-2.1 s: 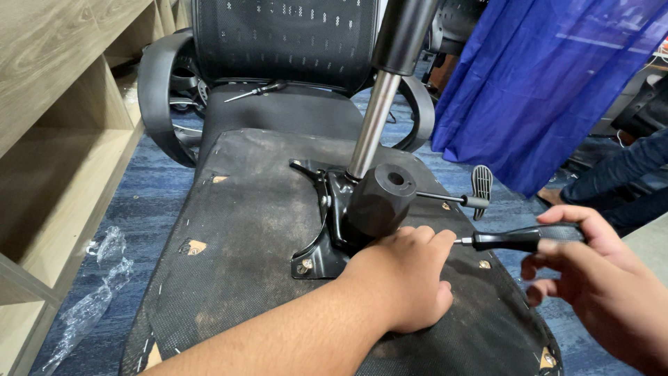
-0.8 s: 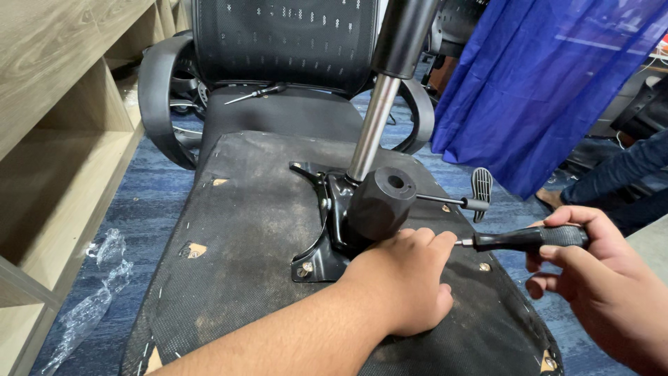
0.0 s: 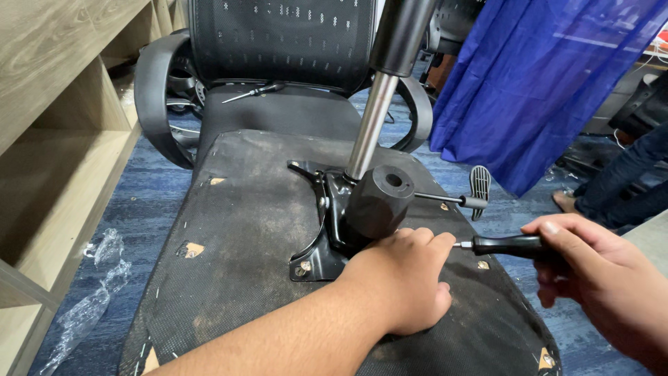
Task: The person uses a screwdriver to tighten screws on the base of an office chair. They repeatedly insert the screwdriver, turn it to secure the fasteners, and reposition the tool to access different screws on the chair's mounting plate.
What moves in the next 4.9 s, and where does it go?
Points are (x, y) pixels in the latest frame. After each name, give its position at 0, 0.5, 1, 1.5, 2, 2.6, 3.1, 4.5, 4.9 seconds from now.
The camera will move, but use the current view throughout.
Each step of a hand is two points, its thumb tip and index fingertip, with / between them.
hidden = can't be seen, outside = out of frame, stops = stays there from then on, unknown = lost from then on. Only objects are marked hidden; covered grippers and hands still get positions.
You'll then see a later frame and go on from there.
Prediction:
right hand: (552, 228)/(537, 233) (546, 234)/(536, 227) (553, 238)/(544, 224) (552, 241)/(544, 226) (557, 240)/(551, 225) (558, 241)/(537, 229) (560, 241)/(543, 228) (554, 248)/(550, 224) (554, 247)/(548, 226)

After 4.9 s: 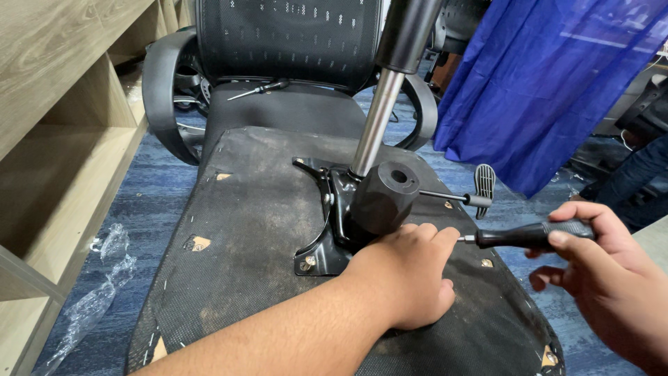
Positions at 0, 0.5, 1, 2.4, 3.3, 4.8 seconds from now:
right hand: (559, 244)/(553, 222) (565, 241)/(556, 221) (569, 243)/(553, 220) (564, 241)/(541, 223) (543, 248)/(532, 237) (550, 242)/(536, 240)

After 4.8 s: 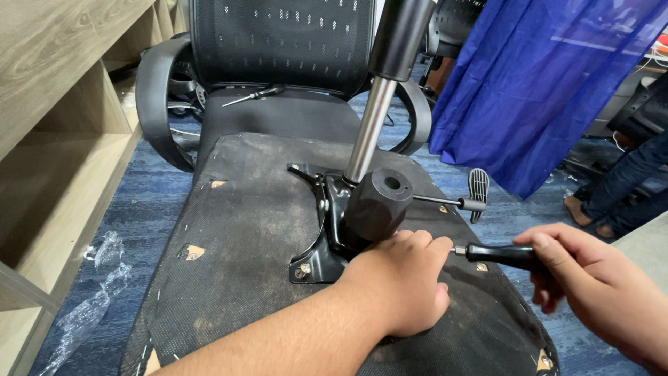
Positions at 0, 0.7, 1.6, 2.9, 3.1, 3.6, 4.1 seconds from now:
black-handled screwdriver: (495, 254) (499, 242) (535, 207) (272, 151) (265, 159) (272, 157) (277, 165)
left hand: (445, 294)/(440, 254) (458, 265)/(450, 246) (537, 221)/(549, 191) (285, 132)/(275, 116) (272, 134)/(249, 102) (259, 82)/(230, 128) (285, 103)/(260, 122)
right hand: (542, 246)/(528, 244) (547, 265)/(549, 225) (659, 215)/(565, 194) (470, 315)/(457, 287) (470, 316)/(459, 289) stops

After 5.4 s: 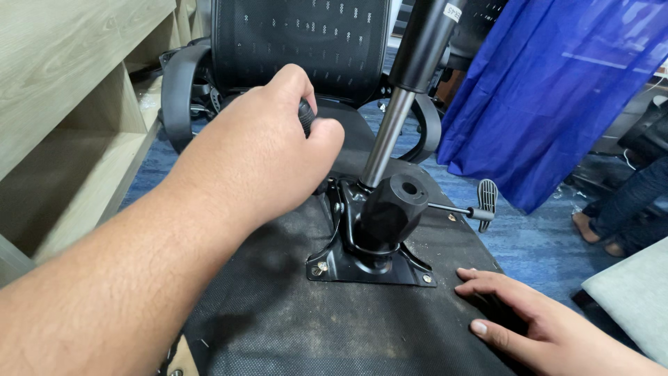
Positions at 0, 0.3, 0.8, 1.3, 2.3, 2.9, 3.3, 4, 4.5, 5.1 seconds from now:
black-handled screwdriver: (316, 175) (301, 178) (305, 175) (305, 177) (305, 174) (317, 176) stops
left hand: (323, 124)/(302, 112) (302, 107)/(281, 120) (309, 110)/(286, 117) (306, 116)/(282, 119) (312, 107)/(281, 121) (335, 116)/(311, 122) (339, 115)/(307, 116) (333, 116)/(300, 120) (320, 125)/(292, 122) (319, 129)/(294, 123)

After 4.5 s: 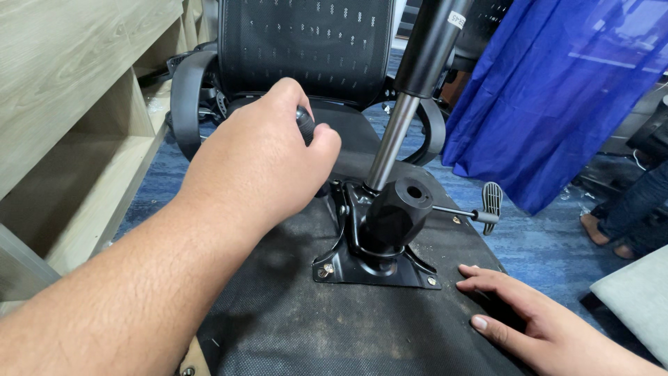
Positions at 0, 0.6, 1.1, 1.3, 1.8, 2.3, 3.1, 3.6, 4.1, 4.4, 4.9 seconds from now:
black-handled screwdriver: (319, 182) (322, 182) (319, 187) (321, 186) (322, 185) (324, 184) (324, 183) (311, 130) (317, 136) (331, 132) (324, 133)
left hand: (327, 131)/(299, 128) (325, 135)/(300, 130) (324, 139)/(309, 130) (329, 136)/(306, 135) (320, 123)/(298, 120) (325, 129)/(302, 125) (325, 127)/(302, 122) (332, 131)/(308, 121) (336, 132)/(312, 132) (352, 138)/(330, 117) (345, 128)/(315, 136)

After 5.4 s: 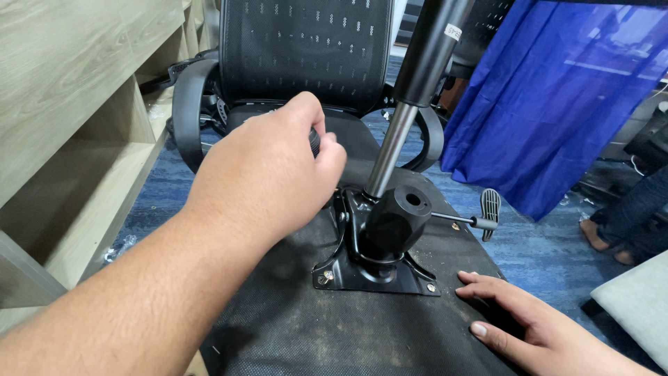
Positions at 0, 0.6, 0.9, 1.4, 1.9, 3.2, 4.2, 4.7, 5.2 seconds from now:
black-handled screwdriver: (315, 143) (313, 140) (311, 141) (317, 142) (321, 141) (331, 153) (318, 148) (312, 147) (312, 156)
left hand: (333, 148)/(310, 144) (331, 142)/(313, 130) (329, 144)/(305, 138) (345, 144)/(319, 143) (341, 143)/(320, 128) (349, 159)/(325, 136) (339, 154)/(312, 147) (330, 150)/(303, 153) (322, 155)/(307, 139)

